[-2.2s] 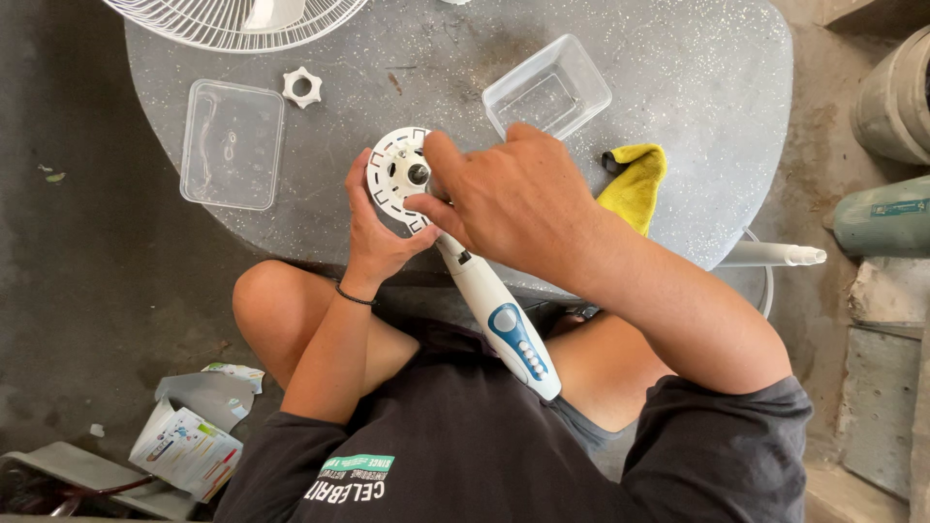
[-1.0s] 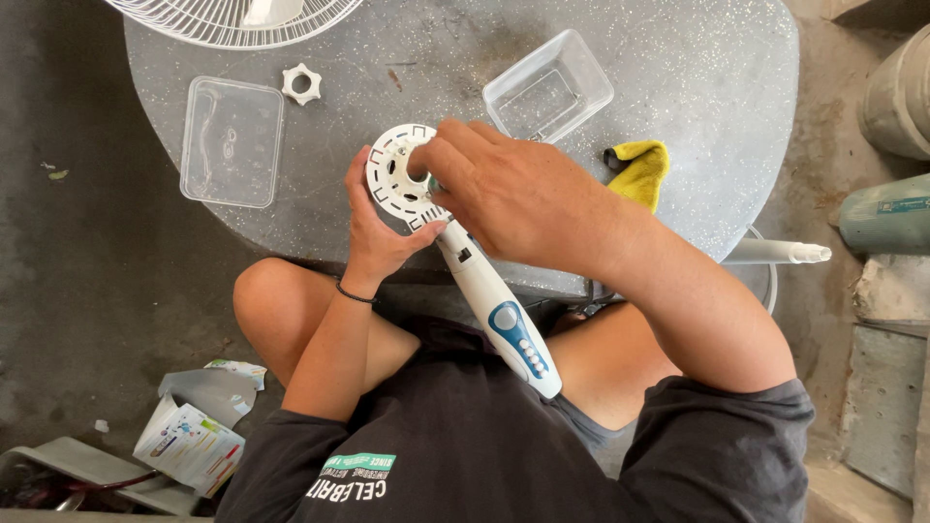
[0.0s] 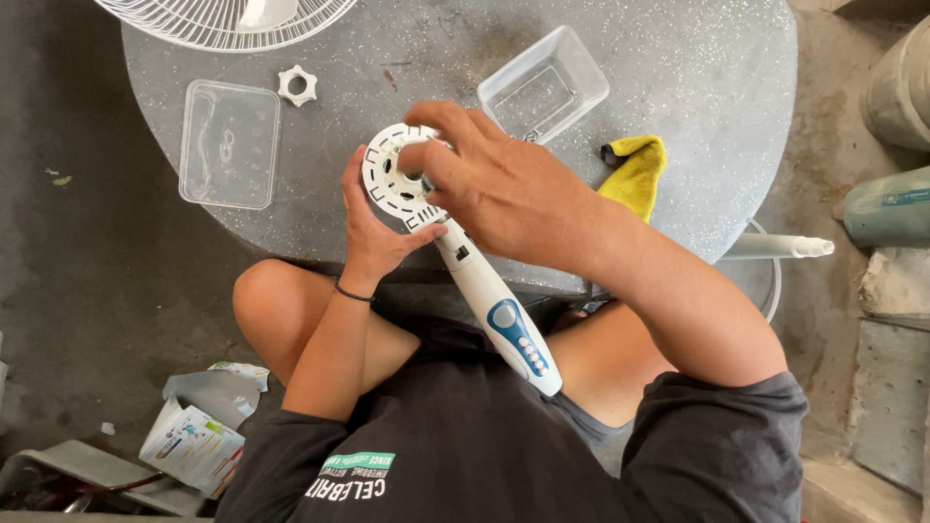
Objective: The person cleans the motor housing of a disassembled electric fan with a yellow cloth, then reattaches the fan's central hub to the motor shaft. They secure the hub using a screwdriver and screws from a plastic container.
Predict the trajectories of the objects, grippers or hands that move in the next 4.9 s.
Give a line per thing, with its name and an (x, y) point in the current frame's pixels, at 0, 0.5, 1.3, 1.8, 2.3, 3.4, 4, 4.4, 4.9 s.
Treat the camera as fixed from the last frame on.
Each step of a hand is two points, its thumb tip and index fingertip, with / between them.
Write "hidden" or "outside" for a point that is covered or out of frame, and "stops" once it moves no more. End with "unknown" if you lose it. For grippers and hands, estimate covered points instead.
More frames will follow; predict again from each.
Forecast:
white fan motor housing with control column: (455, 245) (455, 249) (455, 249) (456, 250) (457, 252) (468, 237) (468, 221) (464, 228) (466, 231)
green-handled screwdriver: (427, 180) hidden hidden (440, 193) (435, 198) (648, 113) (640, 108) (651, 99) (656, 97)
left hand: (444, 228)/(359, 148) (444, 230)/(359, 150) (442, 229)/(360, 150) (444, 231)/(361, 151) (445, 231)/(362, 151) (454, 212)/(400, 148) (406, 206)/(371, 164) (413, 199)/(377, 148) (417, 200)/(391, 153)
right hand: (430, 204)/(421, 169) (440, 225)/(418, 190) (447, 220)/(430, 185) (447, 219)/(437, 178) (445, 223)/(432, 184) (660, 111)/(700, 87) (656, 101)/(689, 78) (663, 99)/(701, 81) (661, 101)/(703, 79)

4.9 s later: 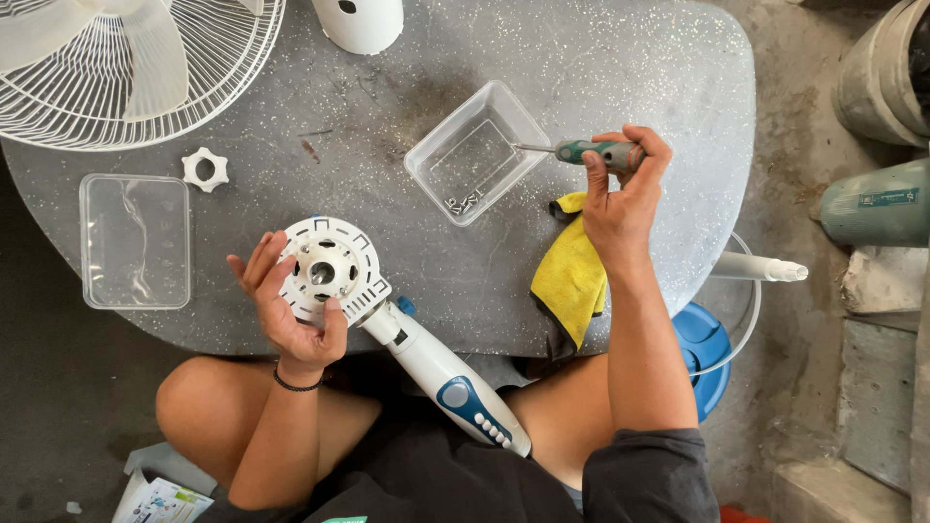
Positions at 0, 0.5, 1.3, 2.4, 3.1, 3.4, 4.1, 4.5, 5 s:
white fan motor housing with control column: (389, 325) (384, 340) (378, 344) (383, 339) (390, 334) stops
green-handled screwdriver: (584, 151) (573, 187) (456, 270) (453, 274) (353, 306) (333, 311) (256, 331) hidden hidden
small metal screw: (516, 147) (449, 180) (330, 299) (336, 300) (276, 330) (266, 338) hidden hidden hidden
left hand: (331, 296)/(289, 259) (368, 296)/(310, 276) (341, 299)/(337, 287) (360, 304)/(325, 283) (384, 304)/(268, 239) (386, 304)/(268, 238) (389, 307)/(268, 237) (391, 304)/(267, 239) (391, 302)/(278, 237)
right hand: (590, 154)/(631, 131) (624, 189)/(654, 161) (500, 267)/(526, 224) (487, 282)/(507, 237) (375, 322)/(372, 271) (353, 331)/(341, 281) (232, 341)/(225, 305) (250, 336)/(218, 293) (250, 326)/(218, 317)

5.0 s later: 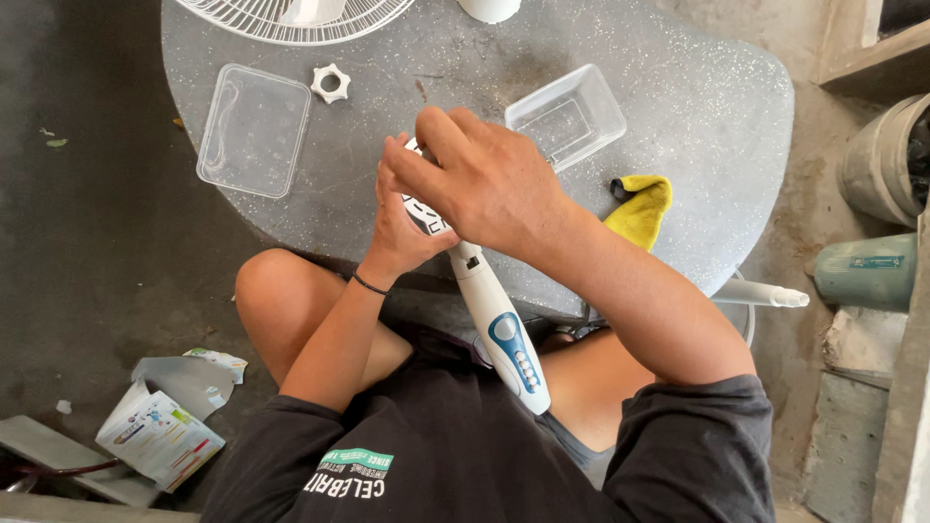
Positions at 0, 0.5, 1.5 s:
right hand: (410, 174)/(399, 152) (416, 190)/(415, 151) (422, 189)/(414, 147)

